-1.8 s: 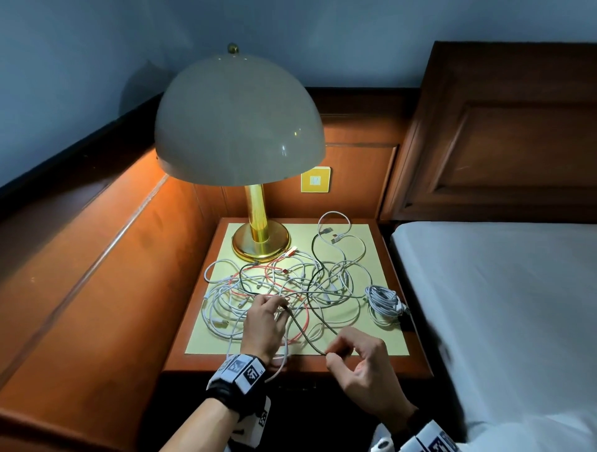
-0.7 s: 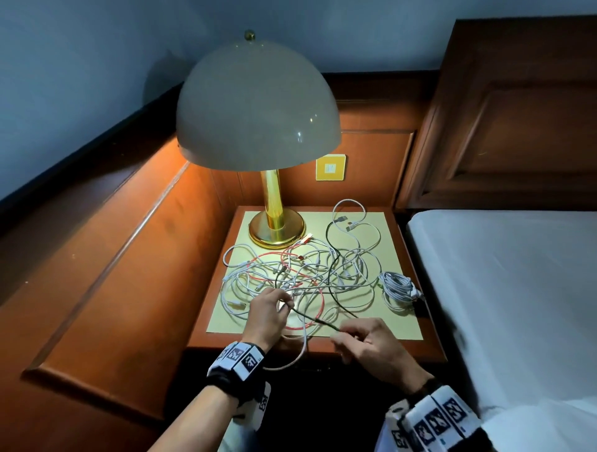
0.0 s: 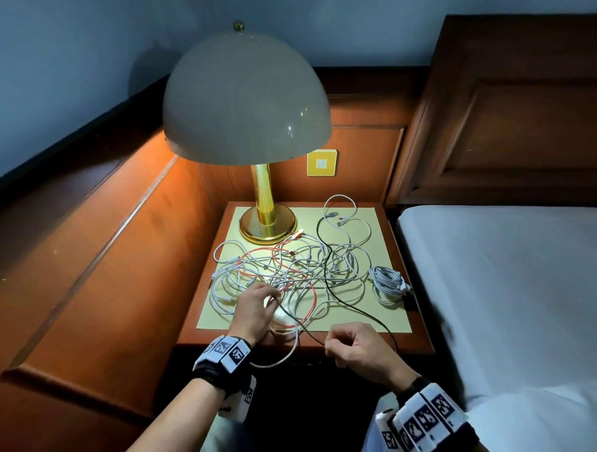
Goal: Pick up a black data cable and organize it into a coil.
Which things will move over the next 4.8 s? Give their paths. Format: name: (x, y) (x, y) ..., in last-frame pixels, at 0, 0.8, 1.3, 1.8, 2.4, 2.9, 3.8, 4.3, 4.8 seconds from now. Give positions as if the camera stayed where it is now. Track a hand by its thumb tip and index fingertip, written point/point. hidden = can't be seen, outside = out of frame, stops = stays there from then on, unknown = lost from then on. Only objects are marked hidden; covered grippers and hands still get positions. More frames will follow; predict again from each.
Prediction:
black data cable: (353, 308) (363, 306) (366, 306) (338, 291) (320, 294) (315, 300) (321, 317) (321, 329) (319, 334)
left hand: (279, 300)/(281, 297) (286, 301)/(288, 291) (280, 293)/(274, 281) (289, 316)/(291, 308) (302, 306)/(307, 306) (314, 299)/(318, 308) (308, 336)/(309, 345) (310, 353)/(312, 361) (312, 362)/(314, 370)
right hand: (327, 344)/(332, 357) (283, 336)/(287, 346) (299, 327)/(304, 339) (333, 294)/(335, 280) (322, 312)/(323, 314) (338, 291)/(334, 270) (324, 271)/(330, 275) (318, 289)/(327, 298) (309, 294)/(316, 304)

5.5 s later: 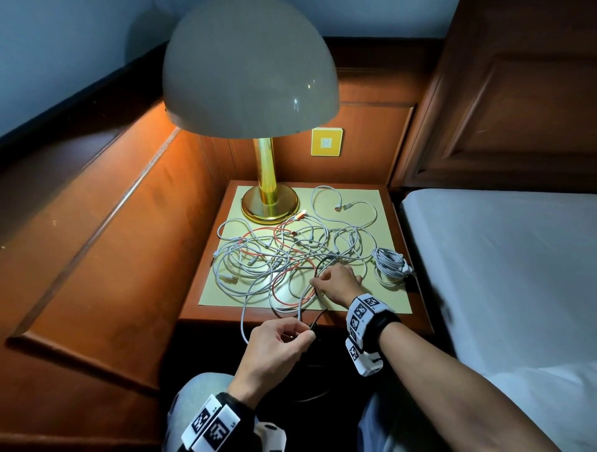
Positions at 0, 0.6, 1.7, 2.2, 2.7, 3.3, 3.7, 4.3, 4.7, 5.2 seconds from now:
black data cable: (321, 313) (325, 313) (349, 335) (317, 361) (328, 361) (326, 377) (321, 372) (327, 353) (328, 383) (319, 385)
left hand: (312, 333)/(314, 342) (311, 334)/(313, 342) (305, 384)/(304, 388) (301, 349)/(317, 353) (320, 359)/(324, 358) (325, 359)/(322, 364) (307, 351)/(322, 361) (319, 366)/(317, 372) (323, 351)/(317, 365) (316, 348)/(314, 365)
right hand: (313, 279)/(319, 291) (317, 274)/(324, 286) (389, 254)/(377, 265) (314, 357)/(306, 356) (315, 370)/(323, 371) (325, 381)/(312, 391) (321, 377)/(307, 377) (322, 357)/(320, 361) (329, 364)/(314, 386) (318, 385)/(300, 386)

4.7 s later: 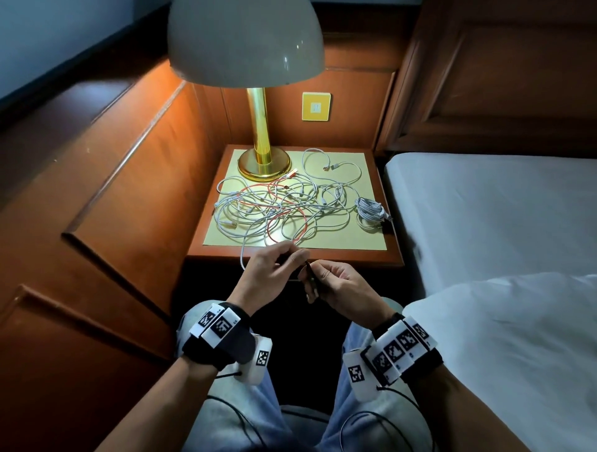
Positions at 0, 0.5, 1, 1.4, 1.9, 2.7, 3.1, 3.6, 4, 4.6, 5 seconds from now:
black data cable: (311, 277) (303, 275) (315, 239) (311, 273) (303, 282) (320, 240) (316, 276) (313, 274) (331, 229) (324, 260) (325, 270)
left hand: (307, 254)/(302, 265) (302, 252)/(300, 265) (315, 274)/(314, 282) (305, 255)/(300, 262) (302, 248)/(298, 262) (307, 262)/(309, 271) (310, 256)/(307, 260) (310, 247)/(308, 261) (323, 267)/(328, 278) (319, 266)/(312, 260) (316, 257)/(324, 253)
right hand: (311, 264)/(300, 278) (302, 272)/(289, 271) (314, 248)/(306, 248) (310, 261)/(301, 275) (301, 276)/(286, 280) (317, 251)/(313, 253) (315, 262)/(310, 279) (313, 272)/(299, 272) (330, 230)/(320, 223) (322, 265)/(320, 274) (325, 272)/(303, 268)

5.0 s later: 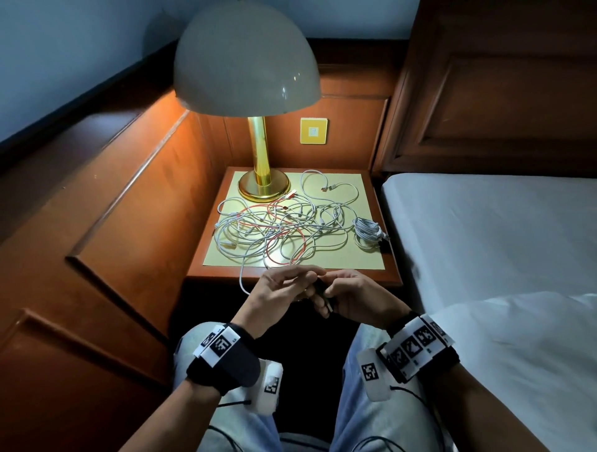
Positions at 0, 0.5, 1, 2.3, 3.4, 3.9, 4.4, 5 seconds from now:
black data cable: (323, 292) (315, 288) (313, 268) (300, 272) (311, 280) (306, 287) stops
left hand: (313, 279)/(322, 274) (308, 277)/(311, 270) (302, 259)/(303, 248) (287, 264)/(288, 254) (302, 274)/(303, 266) (293, 283)/(295, 276) (292, 278)/(295, 270) (297, 279)/(302, 271)
right hand: (323, 294)/(301, 290) (321, 277)/(316, 272) (320, 280)/(308, 287) (336, 275)/(334, 266) (311, 277)/(308, 263) (347, 241)/(348, 239) (330, 264)/(318, 266) (309, 276)/(303, 281)

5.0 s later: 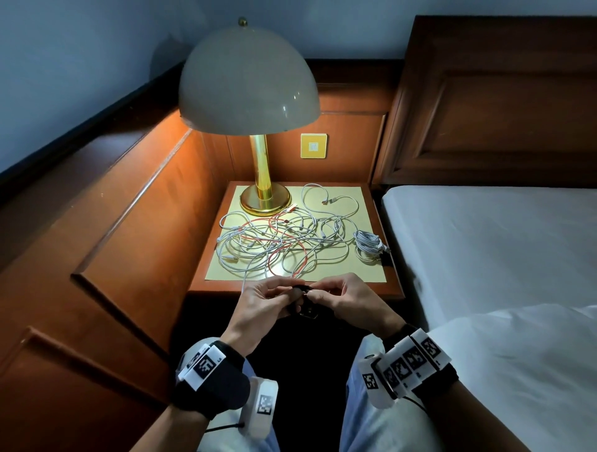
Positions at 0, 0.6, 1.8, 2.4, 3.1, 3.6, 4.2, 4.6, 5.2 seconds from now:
black data cable: (309, 302) (313, 301) (317, 313) (313, 310) (311, 313) (311, 312) (311, 309) (308, 304) (315, 301)
left hand: (299, 294)/(304, 285) (296, 293)/(303, 285) (307, 313)/(310, 301) (306, 300)/(306, 294) (301, 309)/(299, 298) (299, 306)/(302, 293) (302, 304)/(300, 296) (291, 294)/(292, 291) (303, 298)/(304, 288)
right hand: (311, 291)/(305, 296) (307, 299)/(303, 292) (329, 265)/(329, 264) (323, 292)/(316, 297) (317, 306)/(313, 309) (314, 306)/(314, 305) (309, 302)/(318, 294) (316, 297)/(317, 294) (320, 307)/(320, 287)

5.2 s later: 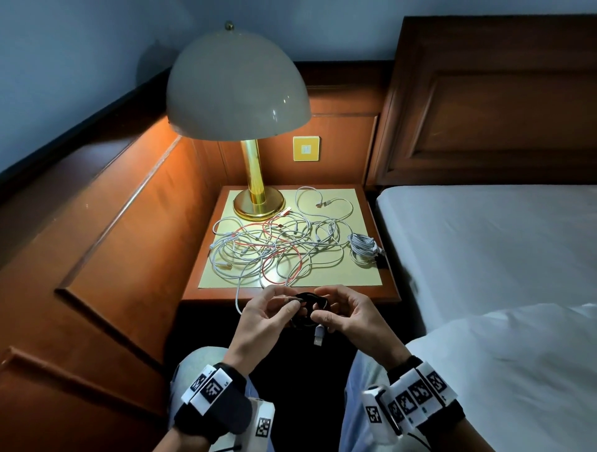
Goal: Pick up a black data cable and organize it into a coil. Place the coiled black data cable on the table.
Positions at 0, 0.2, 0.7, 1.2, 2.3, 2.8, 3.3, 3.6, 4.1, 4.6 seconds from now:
black data cable: (309, 308) (317, 302) (348, 290) (368, 239) (364, 240) stops
left hand: (297, 305)/(297, 296) (313, 312)/(310, 288) (343, 308)/(341, 270) (364, 253)/(360, 226) (353, 251)/(344, 227) (326, 271)/(319, 245) (282, 284)/(272, 263) (277, 278)/(266, 257) (279, 298)/(275, 293) (285, 287)/(287, 287)
right hand: (314, 315)/(314, 294) (324, 313)/(324, 291) (352, 295)/(356, 276) (367, 249)/(371, 229) (366, 248)/(373, 230) (341, 264)/(349, 241) (304, 276)/(309, 255) (297, 276)/(302, 258) (300, 273)/(299, 256) (303, 258)/(298, 252)

